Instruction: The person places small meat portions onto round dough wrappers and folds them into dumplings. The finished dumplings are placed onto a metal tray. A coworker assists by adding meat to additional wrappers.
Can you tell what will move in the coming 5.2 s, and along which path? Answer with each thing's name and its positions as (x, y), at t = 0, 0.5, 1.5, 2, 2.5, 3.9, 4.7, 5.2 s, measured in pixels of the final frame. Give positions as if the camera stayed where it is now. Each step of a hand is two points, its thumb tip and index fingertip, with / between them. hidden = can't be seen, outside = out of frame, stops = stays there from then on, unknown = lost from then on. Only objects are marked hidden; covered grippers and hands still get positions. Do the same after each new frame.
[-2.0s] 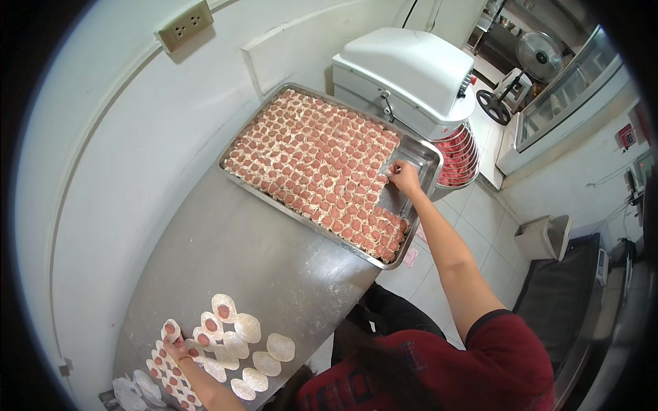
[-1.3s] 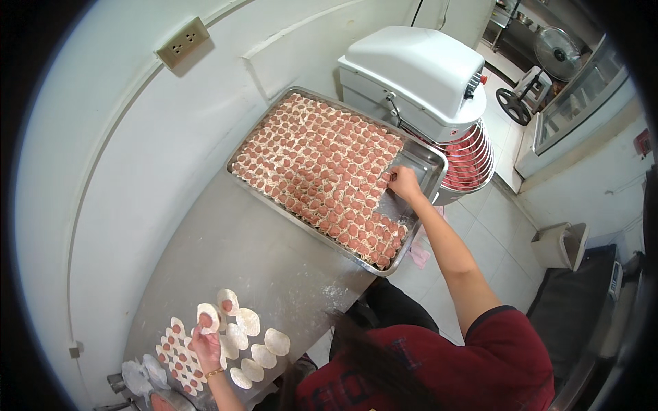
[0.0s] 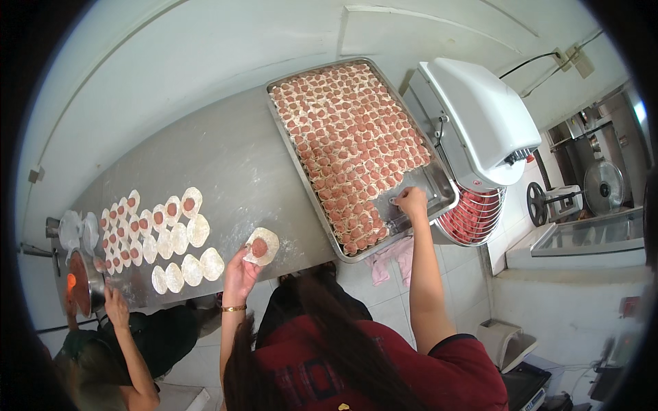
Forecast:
dough wrapper with meat filling: (261, 247) (264, 246) (280, 237) (279, 238) (274, 227) (286, 250) stops
left hand: (243, 249)/(253, 241) (247, 246)/(255, 236) (269, 246)/(271, 233) (269, 239)/(272, 237) (263, 237)/(261, 229) (285, 255)/(282, 247) stops
right hand: (394, 202)/(401, 199) (382, 207)/(380, 200) (295, 236)/(291, 229) (290, 239)/(288, 227) (290, 234)/(286, 224) (296, 248)/(290, 244) stops

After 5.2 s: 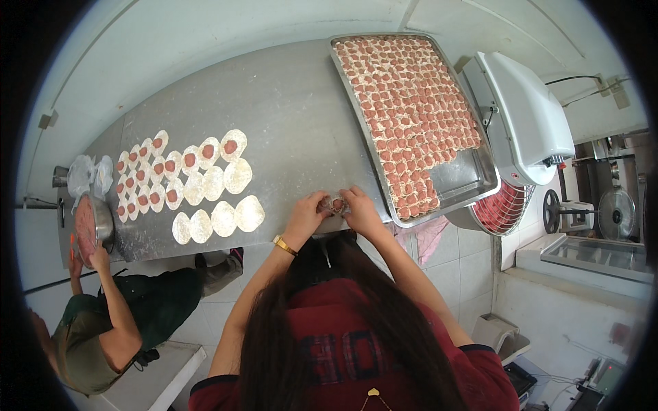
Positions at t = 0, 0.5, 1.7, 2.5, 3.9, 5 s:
dough wrapper with meat filling: (336, 204) (335, 203) (342, 205) (463, 167) (453, 160) hidden
dough wrapper with meat filling: (159, 143) (159, 143) (159, 143) (150, 146) (317, 183) (327, 189)
left hand: (330, 208)/(327, 200) (330, 208)/(327, 198) (158, 160)/(151, 159) (137, 154)/(142, 149) (279, 185)/(291, 178) (309, 189)/(310, 182)
right hand: (345, 204)/(342, 200) (344, 208)/(338, 196) (344, 208)/(340, 199) (461, 171)/(469, 167) (452, 163)/(457, 154) (342, 189)/(337, 183)

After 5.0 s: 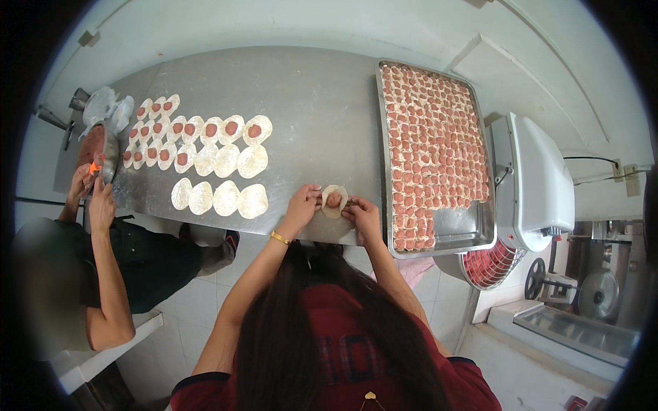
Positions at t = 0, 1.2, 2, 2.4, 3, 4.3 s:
dough wrapper with meat filling: (334, 200) (338, 200) (334, 215) stops
left hand: (316, 195)/(319, 189) (328, 203)/(324, 194) (329, 221)/(329, 204) (330, 223)/(327, 213) stops
right hand: (348, 205)/(344, 197) (345, 210)/(346, 200) (344, 217)/(342, 208) (342, 221)/(339, 214) (341, 222)/(339, 211) (344, 224)/(343, 210)

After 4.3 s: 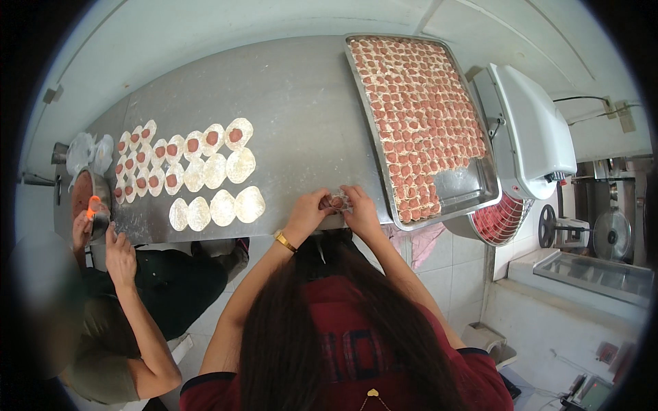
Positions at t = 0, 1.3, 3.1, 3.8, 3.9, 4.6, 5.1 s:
dough wrapper with meat filling: (337, 202) (424, 190) (453, 174) hidden hidden hidden hidden
dough wrapper with meat filling: (237, 134) (235, 135) (310, 174) (320, 181) (326, 179) (327, 192) (332, 191)
left hand: (331, 207)/(328, 196) (225, 146)/(217, 147) (284, 171)/(297, 166) (294, 177)/(306, 171) (301, 176)/(314, 169) (310, 188)/(314, 186) (319, 192)/(320, 188)
right hand: (346, 207)/(342, 193) (421, 200)/(430, 186) (456, 174)/(457, 172) (471, 169)/(477, 161) (460, 161)/(466, 153) (339, 188)/(336, 184) (340, 192)/(338, 184)

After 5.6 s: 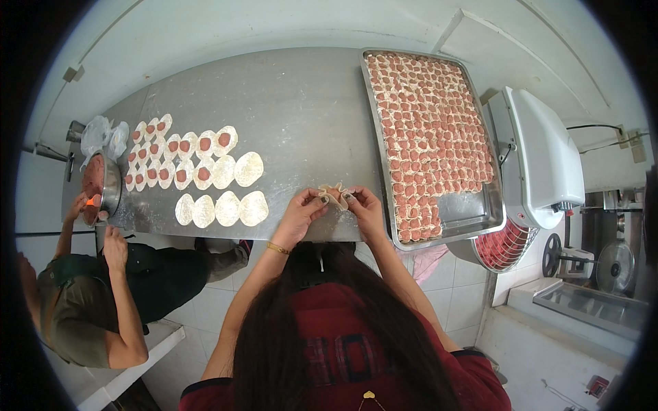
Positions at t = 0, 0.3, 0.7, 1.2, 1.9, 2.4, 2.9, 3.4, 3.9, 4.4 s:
dough wrapper with meat filling: (334, 196) (335, 197) (336, 210) (340, 216) (338, 213) (337, 213) (329, 211) (366, 203) (482, 192) (478, 189)
dough wrapper with meat filling: (226, 140) (226, 140) (226, 140) (226, 140) (226, 140) (226, 140) (226, 140) (226, 140) (223, 138) (239, 132)
left hand: (321, 199)/(321, 196) (324, 208)/(320, 200) (328, 216)/(327, 207) (335, 220)/(333, 207) (337, 221)/(331, 211) (334, 221)/(331, 212) (323, 212)/(322, 201) (216, 152)/(210, 148) (206, 139)/(210, 137) (212, 140)/(219, 135)
right hand: (345, 202)/(346, 190) (343, 209)/(344, 196) (346, 217)/(346, 203) (352, 220)/(347, 208) (348, 215)/(343, 209) (346, 219)/(341, 209) (344, 220)/(337, 208) (372, 213)/(373, 199) (482, 197)/(487, 191) (474, 192)/(480, 185)

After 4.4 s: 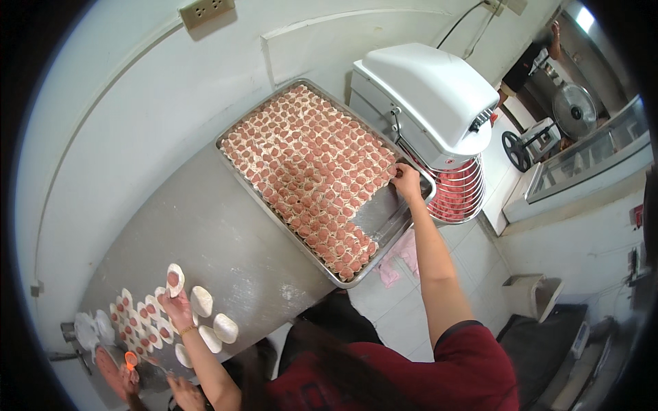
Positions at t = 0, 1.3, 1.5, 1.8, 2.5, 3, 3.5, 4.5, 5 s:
dough wrapper with meat filling: (175, 279) (277, 284) (277, 286) (277, 286) (267, 285) (265, 285) (277, 292) stops
left hand: (165, 292)/(168, 284) (267, 283)/(269, 271) (268, 288)/(270, 280) (275, 289)/(273, 280) (276, 289)/(272, 280) (269, 287)/(262, 281) (281, 294)/(273, 288) (291, 294)/(280, 288) (292, 294)/(281, 290)
right hand: (393, 178)/(393, 167) (288, 261)/(285, 263) (291, 270)/(287, 268) (296, 276)/(289, 269) (288, 276)/(281, 269) (286, 282)/(280, 269) (297, 286)/(286, 277) stops

